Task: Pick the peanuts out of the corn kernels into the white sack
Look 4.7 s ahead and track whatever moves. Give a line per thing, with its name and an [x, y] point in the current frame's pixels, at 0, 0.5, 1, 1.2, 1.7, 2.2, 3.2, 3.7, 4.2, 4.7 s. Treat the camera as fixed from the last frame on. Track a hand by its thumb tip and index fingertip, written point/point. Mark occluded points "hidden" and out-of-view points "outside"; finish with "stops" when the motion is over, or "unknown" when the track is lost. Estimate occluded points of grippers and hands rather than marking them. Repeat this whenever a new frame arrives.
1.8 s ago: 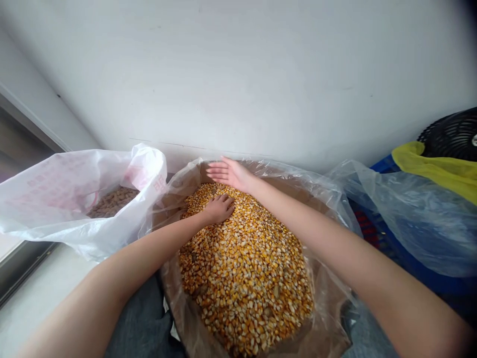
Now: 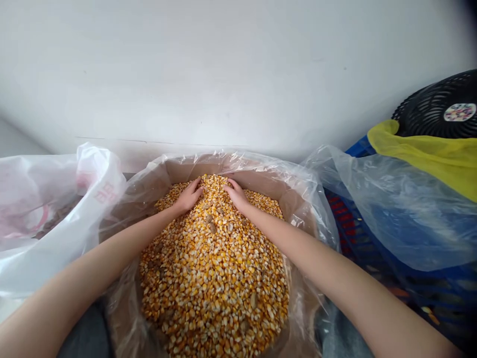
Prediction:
left hand: [203, 187]/[201, 178] [203, 186]/[211, 192] [191, 187]/[193, 186] [175, 197]/[180, 193] [173, 198]/[180, 193] [169, 214]/[170, 213] [170, 225]/[168, 229] [160, 268]/[154, 267] [170, 280]/[168, 293] [200, 251]/[200, 273]
right hand: [225, 186]/[226, 180] [219, 186]/[213, 187] [218, 193]/[210, 196] [225, 193]/[220, 194] [226, 199]/[223, 201] [224, 201]/[220, 204] stops

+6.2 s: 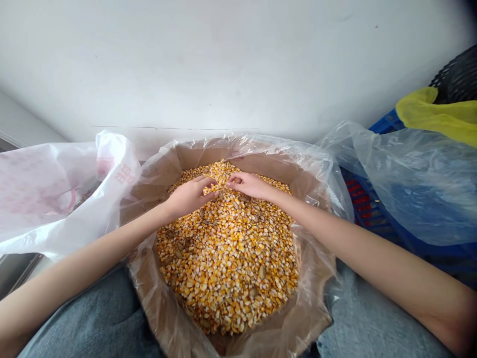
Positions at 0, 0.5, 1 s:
left hand: [218, 193]/[218, 185] [220, 194]/[221, 194] [194, 176]/[195, 188]
right hand: [228, 184]/[229, 184] [242, 203]/[242, 199] [241, 198]/[237, 197]

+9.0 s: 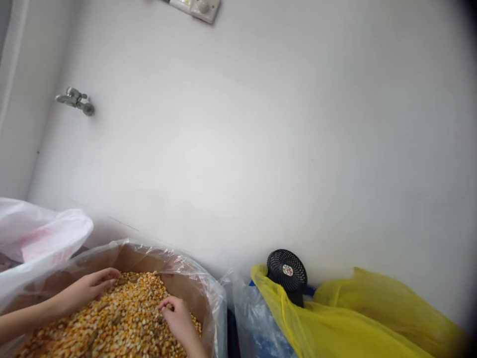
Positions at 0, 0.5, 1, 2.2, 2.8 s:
left hand: [116, 281]/[118, 279] [117, 305]/[122, 307] [132, 281]/[135, 281] [123, 303]/[121, 306] [125, 290]/[124, 298]
right hand: [165, 310]/[156, 310] [167, 313]/[159, 313] [168, 311]/[158, 317] [154, 315]/[154, 315] [163, 305]/[162, 318]

